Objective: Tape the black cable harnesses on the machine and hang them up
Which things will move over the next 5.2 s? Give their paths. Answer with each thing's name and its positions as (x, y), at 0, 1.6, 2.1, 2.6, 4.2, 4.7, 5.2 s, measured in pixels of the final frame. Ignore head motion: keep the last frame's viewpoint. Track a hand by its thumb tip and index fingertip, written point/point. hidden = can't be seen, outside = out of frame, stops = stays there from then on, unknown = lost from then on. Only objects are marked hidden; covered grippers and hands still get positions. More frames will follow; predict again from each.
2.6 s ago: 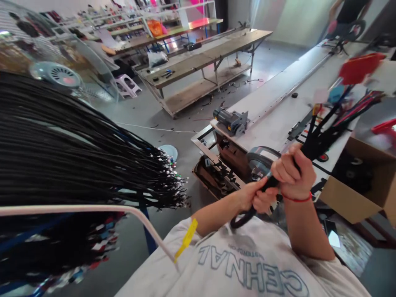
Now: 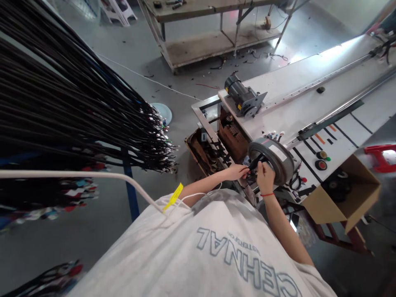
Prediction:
black cable harness: (255, 164) hidden hidden hidden (216, 185) (216, 183) (256, 170)
dark metal sliding clamp bar: (328, 121) (326, 129) (289, 146) (303, 138) stops
right hand: (259, 163)/(257, 172) (307, 119)/(306, 125) (291, 131)/(293, 140) (328, 155)/(327, 151) unknown

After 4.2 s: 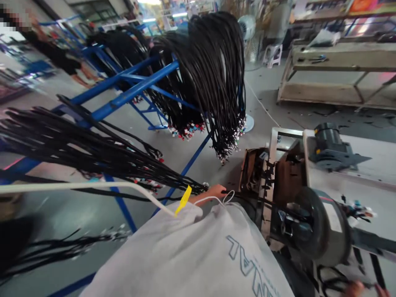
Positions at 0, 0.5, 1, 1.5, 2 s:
black cable harness: (243, 196) (244, 194) (291, 219) (283, 213) (285, 222)
left hand: (227, 194)/(223, 197) (224, 185)/(227, 184) (290, 218)/(280, 219) (278, 212)/(269, 214) (291, 238)/(287, 242)

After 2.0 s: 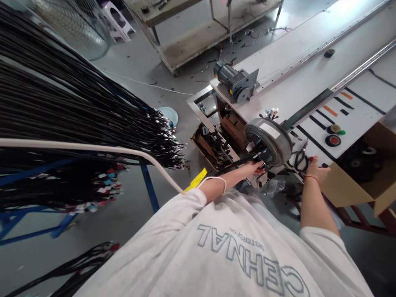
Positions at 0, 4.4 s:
black cable harness: (254, 158) (246, 155)
left hand: (263, 163)/(264, 168) (246, 158)/(246, 166)

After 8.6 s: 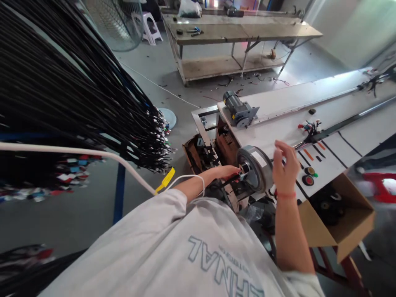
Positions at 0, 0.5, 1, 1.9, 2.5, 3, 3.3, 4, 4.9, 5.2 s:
black cable harness: (243, 169) (243, 176) (235, 161) (240, 178) (240, 175) (235, 183) (233, 184) (237, 174) (236, 176) (233, 179)
black-handled scissors: (279, 189) (279, 189) (260, 218) (274, 187) (277, 189) stops
left hand: (241, 172)/(240, 177) (244, 182)/(241, 179) (239, 163)/(237, 161) (246, 173)/(247, 176) (243, 177)/(243, 175) (235, 182)/(225, 192) (233, 187)/(224, 194) (235, 171)/(228, 179) (234, 177)/(229, 184) (233, 181)/(231, 181)
right hand: (267, 148)/(263, 153) (272, 178)/(269, 180) (264, 206)/(251, 206) (278, 188)/(279, 188) (307, 179)/(313, 177) (307, 179)/(314, 177) (307, 180)/(314, 178) (242, 185)/(241, 178) (237, 174)/(236, 168) (236, 170)/(235, 177)

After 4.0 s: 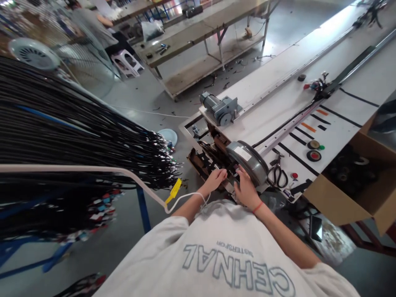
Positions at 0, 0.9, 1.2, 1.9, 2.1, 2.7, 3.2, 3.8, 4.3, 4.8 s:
black cable harness: (230, 172) (231, 174) (230, 178) (225, 186) (223, 188) (226, 185) (227, 180) (223, 183) (220, 191) (227, 180)
left hand: (227, 170)/(224, 179) (231, 175)/(229, 183) (231, 180)/(230, 180) (220, 184)/(221, 189) (220, 188)/(223, 196) (225, 191)/(222, 195) (229, 184)/(229, 184) (219, 193)/(217, 194) (214, 201)/(212, 206) (228, 184)/(226, 191)
right hand: (237, 182)/(236, 175) (231, 172)/(228, 166) (229, 168)/(230, 176) (298, 174)/(308, 184) stops

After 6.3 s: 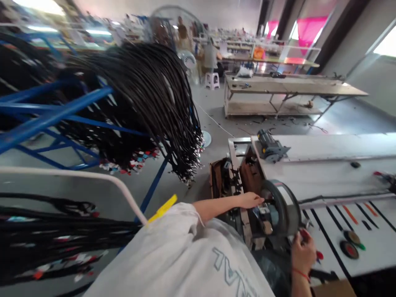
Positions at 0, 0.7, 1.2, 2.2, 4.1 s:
black cable harness: (266, 200) (253, 219) (255, 226) (262, 231) (260, 230)
left hand: (264, 200)/(259, 208) (248, 224)/(243, 227) (251, 231)/(248, 235) (266, 231)/(254, 240) (258, 231)/(254, 231)

